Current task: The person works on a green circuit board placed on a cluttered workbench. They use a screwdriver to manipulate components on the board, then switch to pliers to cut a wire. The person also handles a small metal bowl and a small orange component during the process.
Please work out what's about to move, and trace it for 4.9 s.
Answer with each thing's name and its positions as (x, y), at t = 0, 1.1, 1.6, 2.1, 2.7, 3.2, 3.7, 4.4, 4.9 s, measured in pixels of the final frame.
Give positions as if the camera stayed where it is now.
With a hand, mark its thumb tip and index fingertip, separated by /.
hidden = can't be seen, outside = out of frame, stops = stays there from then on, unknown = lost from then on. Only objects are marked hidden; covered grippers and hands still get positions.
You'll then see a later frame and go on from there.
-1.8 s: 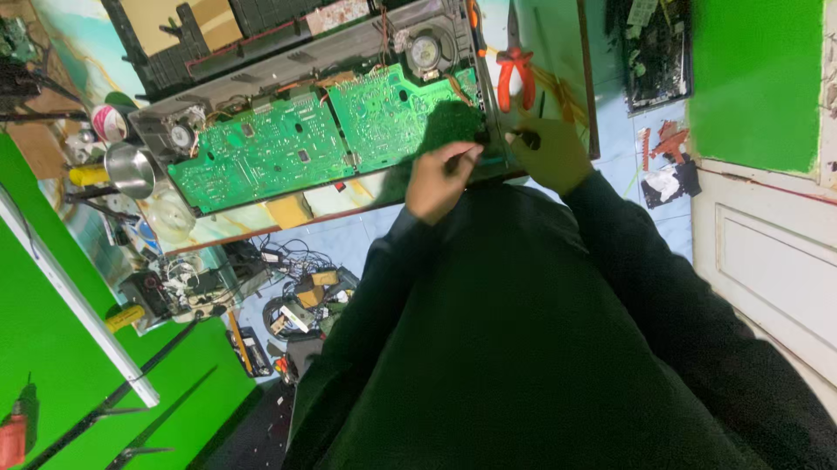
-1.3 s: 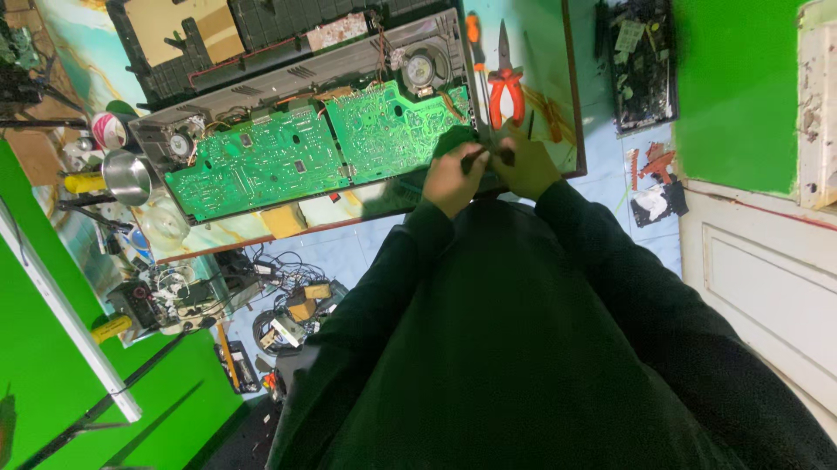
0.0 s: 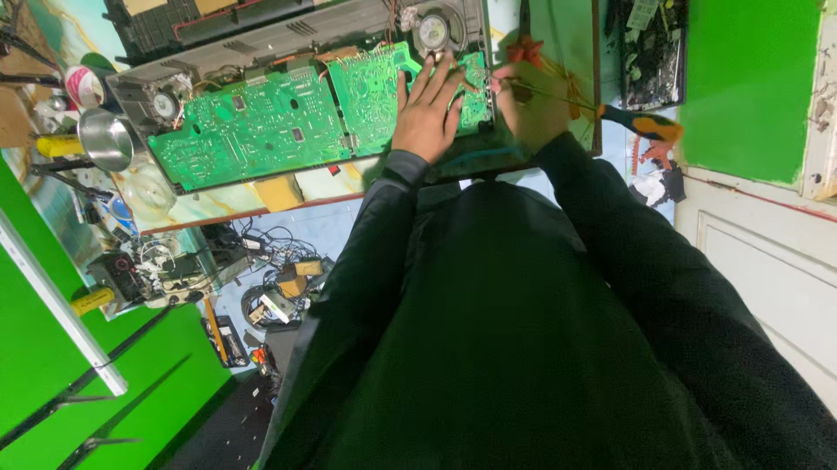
orange and black long screwdriver: (615, 115) (571, 128) (543, 113) (513, 74) (501, 119) (496, 54) (513, 52) (496, 72) (491, 62)
left hand: (456, 104)/(461, 74) (451, 99)/(457, 75) (446, 101)/(455, 71) (448, 90)/(450, 48) (477, 123)/(490, 88) (483, 86)/(487, 53) (497, 84)/(492, 65) (485, 95)/(479, 60) (494, 78)/(479, 53)
right hand: (502, 89)/(499, 79) (481, 84)/(483, 77) (472, 75)/(473, 70) (485, 86)/(480, 67) (492, 85)/(489, 62) (516, 55)/(505, 24) (497, 74)/(514, 28) (475, 99)/(471, 66) (487, 71)/(477, 47)

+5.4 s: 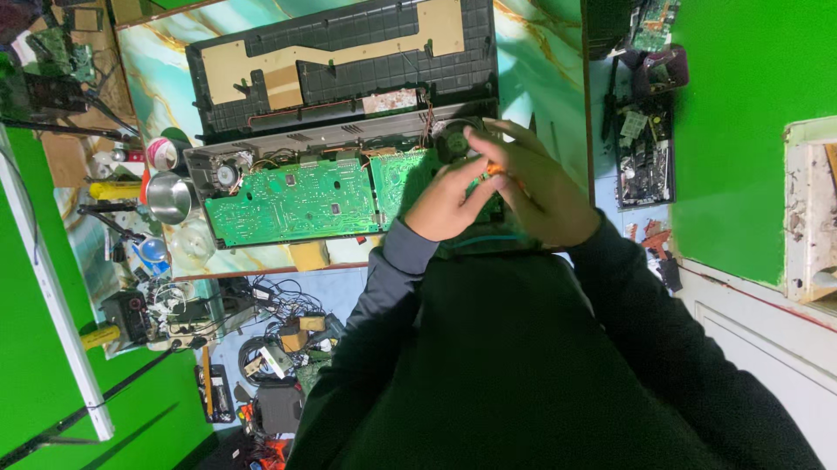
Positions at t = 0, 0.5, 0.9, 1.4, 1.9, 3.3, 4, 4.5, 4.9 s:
orange and black long screwdriver: (493, 168) (492, 165) (494, 172) (496, 167) (506, 161) (503, 161) (501, 161) (493, 152) (468, 123)
left hand: (499, 183)/(500, 170) (496, 180)/(497, 157) (494, 181)/(495, 157) (495, 172)/(492, 150) (498, 176)/(504, 147) (495, 181)/(500, 163) (499, 178)/(503, 159) (498, 167)/(496, 150) (485, 138)/(476, 139)
right hand: (495, 182)/(479, 141) (501, 175)/(484, 137) (502, 175)/(481, 145) (502, 178)/(481, 143) (490, 172)/(497, 143) (489, 183)/(492, 137) (497, 175)/(495, 140) (492, 186)/(498, 128) (519, 159)/(511, 149)

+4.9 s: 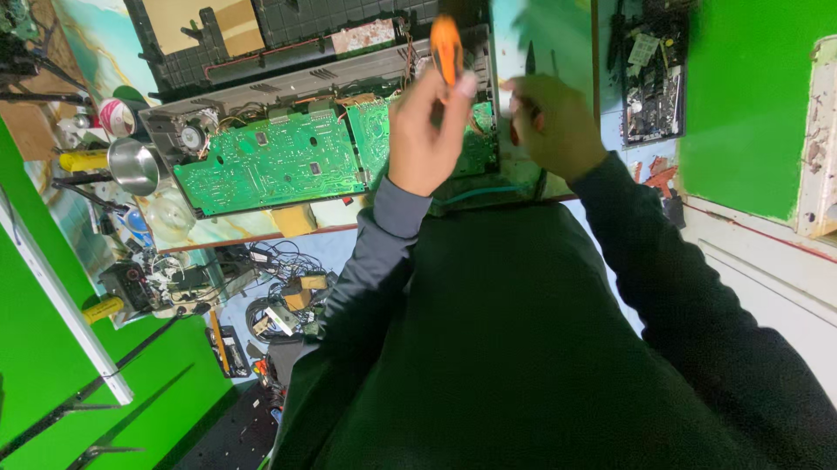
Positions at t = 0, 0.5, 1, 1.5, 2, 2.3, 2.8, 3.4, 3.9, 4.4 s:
orange and black long screwdriver: (450, 65) (461, 110) (455, 109) (439, 100) (446, 91) (441, 94) (355, 137) (179, 229) (106, 248) (50, 244)
left hand: (471, 83)/(461, 84) (461, 122)/(464, 110) (459, 122)/(463, 107) (393, 93)/(452, 103) (384, 88)/(453, 90) (379, 90)/(447, 95) (323, 131)/(360, 141) (154, 237)/(180, 216) (98, 257)/(96, 228) (59, 245)/(71, 239)
right hand: (515, 104)/(505, 92) (478, 121)/(479, 113) (486, 106)/(486, 100) (487, 116)/(489, 117) (474, 132)/(467, 126) (470, 138)/(471, 125) (408, 168)/(401, 152) (235, 249)/(235, 233) (160, 251)/(165, 241) (116, 248)/(117, 239)

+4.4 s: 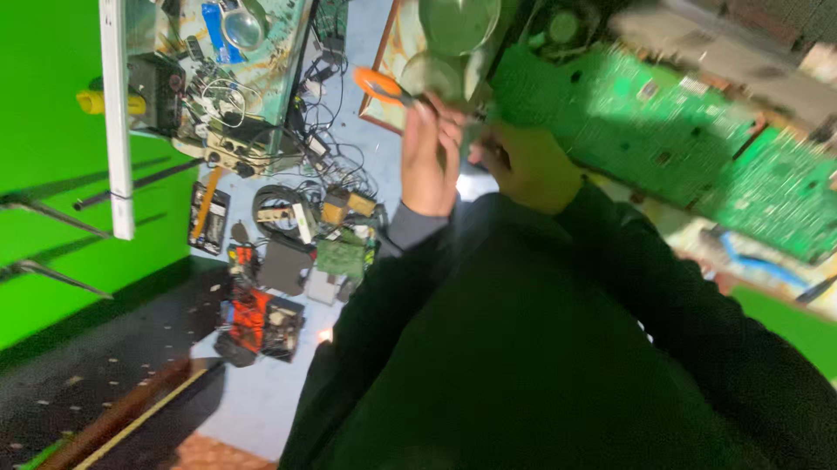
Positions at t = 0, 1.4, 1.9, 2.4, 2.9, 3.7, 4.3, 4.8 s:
orange and black long screwdriver: (408, 99) (272, 105) (309, 101) (241, 52) outside outside outside outside
left hand: (421, 109)/(441, 112) (281, 106)/(296, 117) (328, 114)/(329, 117) (254, 56)/(264, 58) outside outside outside outside
right hand: (479, 157)/(481, 145) (434, 144)/(434, 140) (440, 133)/(441, 139) (380, 72)/(385, 78) (283, 2)/outside outside outside outside

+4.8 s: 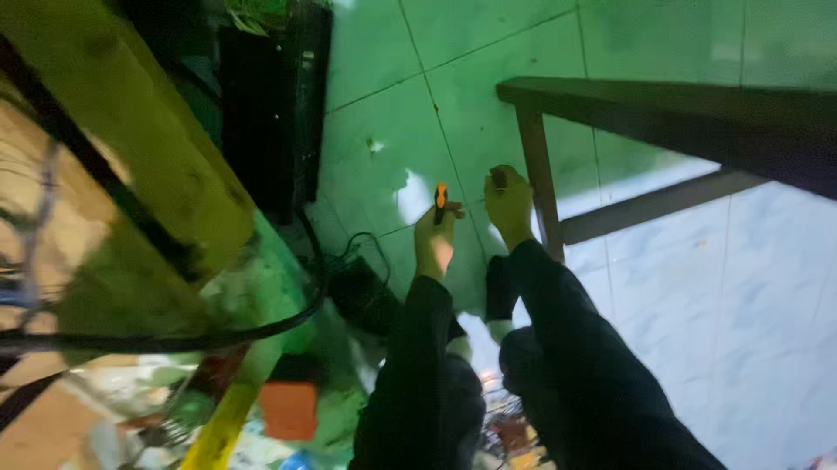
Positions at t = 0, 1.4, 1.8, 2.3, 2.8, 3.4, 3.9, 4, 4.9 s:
orange and black long screwdriver: (439, 211) (465, 352) outside hidden hidden hidden outside outside outside
left hand: (448, 216)/(455, 208) (478, 331)/(481, 321) outside unknown
right hand: (489, 180)/(493, 173) (493, 297)/(484, 293) outside unknown

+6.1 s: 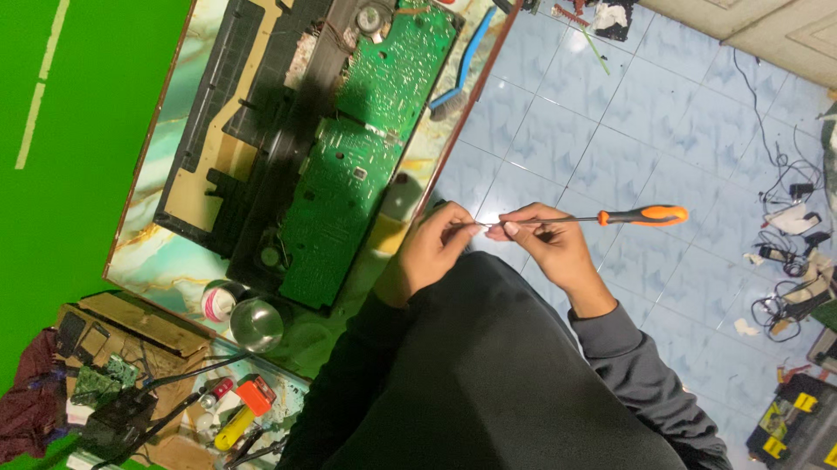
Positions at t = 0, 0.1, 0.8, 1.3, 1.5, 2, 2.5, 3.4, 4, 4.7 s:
orange and black long screwdriver: (612, 217) (616, 201) outside outside outside outside outside outside (568, 29) outside
small metal screw: (481, 225) (481, 209) (534, 98) (567, 29) (571, 25) outside (534, 35) (525, 49) hidden hidden
left hand: (476, 230)/(475, 228) (475, 211)/(473, 212) (523, 59)/(518, 57) (569, 27)/(566, 34) (577, 18)/(572, 24) (549, 71)/(524, 64) (543, 100)/(518, 70) (536, 94)/(517, 61) (593, 6)/outside (573, 10)/(565, 8)
right hand: (511, 227)/(504, 225) (513, 212)/(508, 208) (551, 32)/(547, 33) (584, 22)/(570, 29) (584, 21)/(576, 23) outside (550, 26)/(539, 27) (536, 42)/(529, 45) (543, 57)/(530, 57) outside

